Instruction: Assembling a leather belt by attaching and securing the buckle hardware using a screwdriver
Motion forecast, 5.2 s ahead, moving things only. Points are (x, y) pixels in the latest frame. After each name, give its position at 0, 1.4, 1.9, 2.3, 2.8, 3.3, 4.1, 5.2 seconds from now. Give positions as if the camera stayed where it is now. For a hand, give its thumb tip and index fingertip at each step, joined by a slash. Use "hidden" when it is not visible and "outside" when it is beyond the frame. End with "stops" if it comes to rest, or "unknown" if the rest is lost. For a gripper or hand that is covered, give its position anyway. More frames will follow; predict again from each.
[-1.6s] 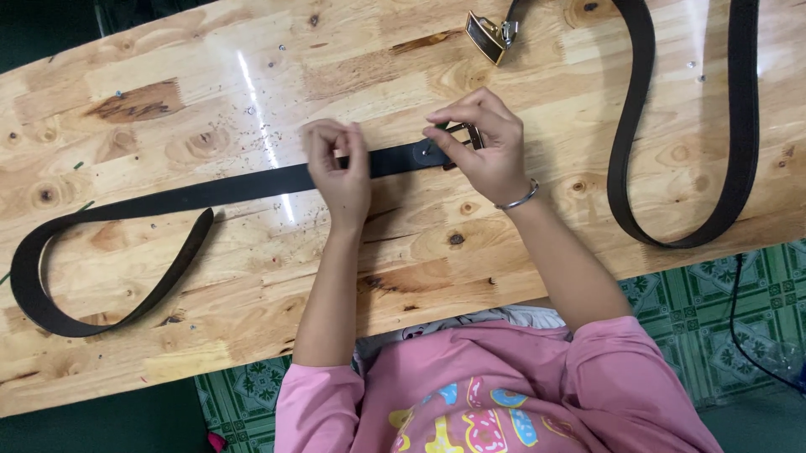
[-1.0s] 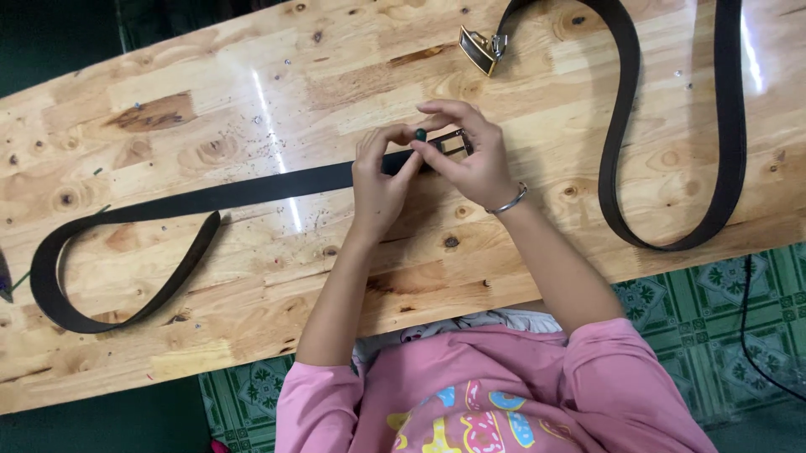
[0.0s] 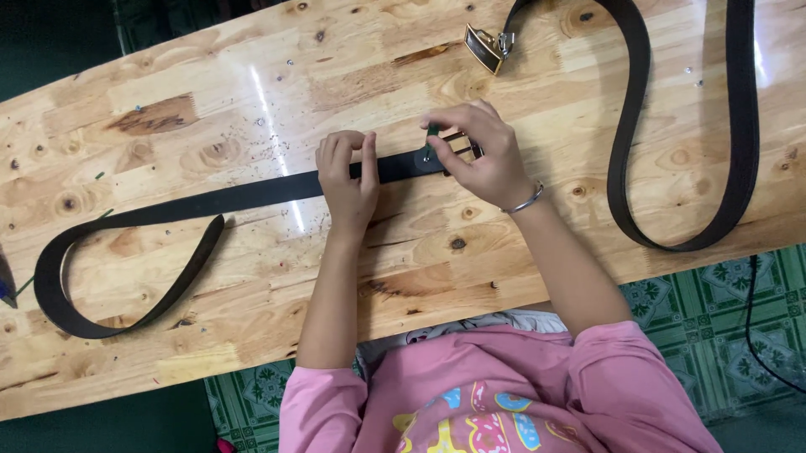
small green screwdriver: (432, 133) (425, 144) (430, 144) (431, 133) (437, 137) (434, 141) (475, 95) (495, 99)
left hand: (367, 135)/(372, 151) (377, 144)/(389, 146) (381, 144)/(390, 144) (433, 184)/(414, 138) (434, 179)/(424, 148) (432, 177)/(422, 150) (429, 161)/(423, 158) (427, 146)/(423, 142)
right hand: (427, 136)/(421, 118) (412, 144)/(415, 132) (420, 140)/(424, 130) (427, 135)/(422, 121) (426, 137)/(423, 122) (421, 139)/(419, 124) (469, 106)/(459, 81) (471, 98)/(456, 99)

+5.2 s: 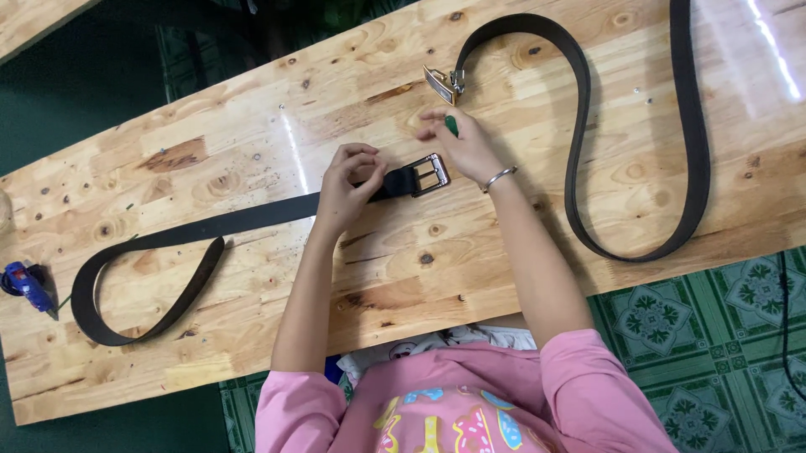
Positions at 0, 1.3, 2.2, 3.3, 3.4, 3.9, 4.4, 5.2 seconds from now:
small green screwdriver: (451, 125) (445, 131) (413, 174) stops
left hand: (387, 168)/(384, 165) (390, 194)/(396, 183) (387, 189)/(394, 179) (392, 185)/(392, 179) (392, 187)/(392, 176) (389, 186)/(384, 172) (388, 188)/(395, 176) (390, 186)/(386, 172)
right hand: (429, 125)/(416, 126) (425, 133)/(417, 131) (400, 194)/(395, 171) stops

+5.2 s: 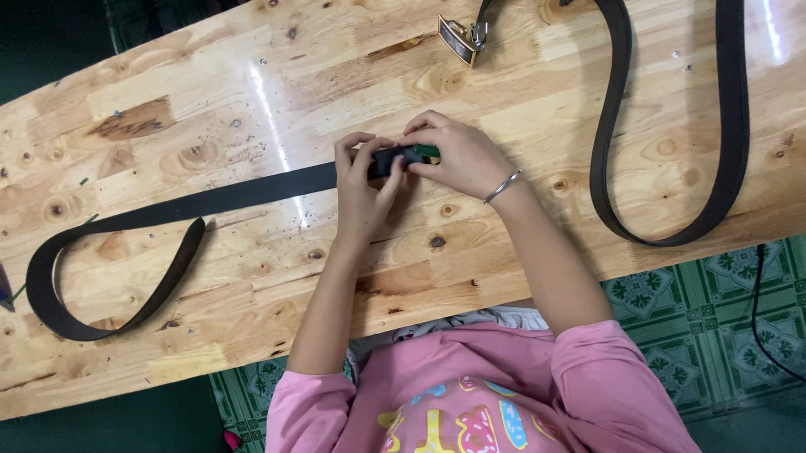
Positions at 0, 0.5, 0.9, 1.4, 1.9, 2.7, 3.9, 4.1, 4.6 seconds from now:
small green screwdriver: (426, 151) (426, 151) (425, 152) (468, 79) (415, 127) (418, 130) (392, 137) (396, 135) (400, 133)
right hand: (411, 171)/(403, 147) (411, 171)/(404, 147) (411, 170)/(403, 146) (450, 88)/(438, 89) (405, 124)/(406, 123) (412, 125)/(408, 130) (392, 135)/(372, 116) (397, 131)/(377, 105) (394, 127)/(382, 106)

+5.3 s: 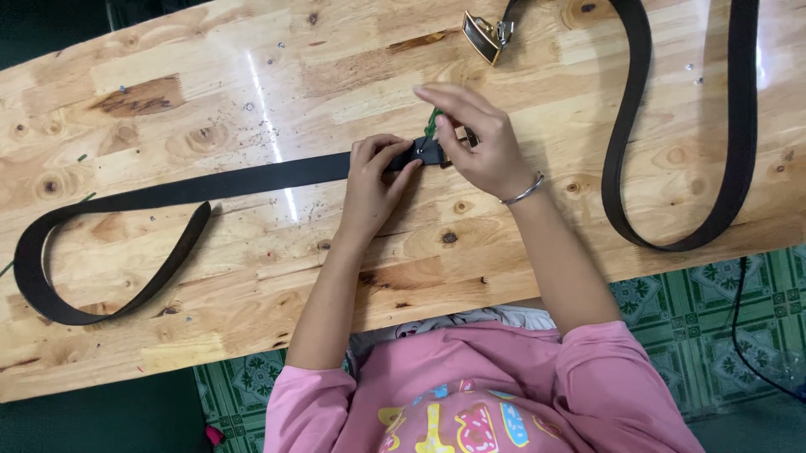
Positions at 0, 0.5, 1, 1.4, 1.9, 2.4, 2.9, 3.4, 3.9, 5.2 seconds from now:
right hand: (434, 115)/(416, 91) (419, 126)/(407, 105) (418, 122)/(410, 101) (426, 124)/(407, 97) (417, 133)/(406, 118) (421, 124)/(411, 102) (419, 118)/(421, 100) (433, 118)/(418, 100) (427, 125)/(408, 99) (421, 124)/(419, 101)

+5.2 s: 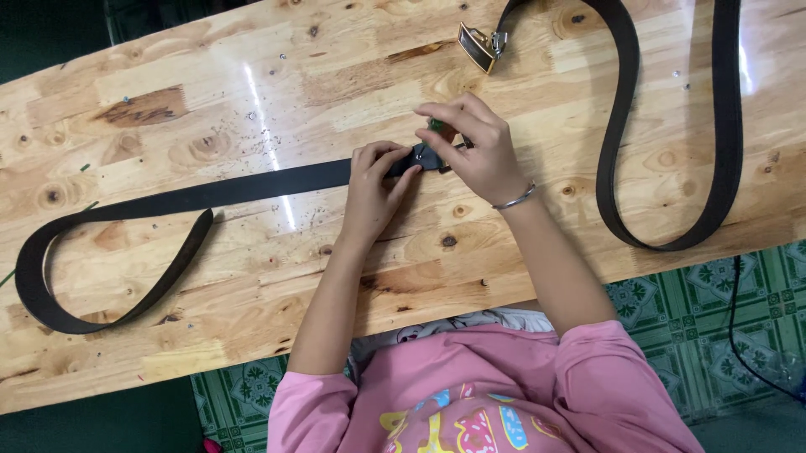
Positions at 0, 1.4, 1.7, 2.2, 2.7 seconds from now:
right hand: (420, 130)/(418, 108) (412, 134)/(408, 112) (424, 133)/(406, 109) (413, 132)/(406, 116) (407, 146)/(384, 126)

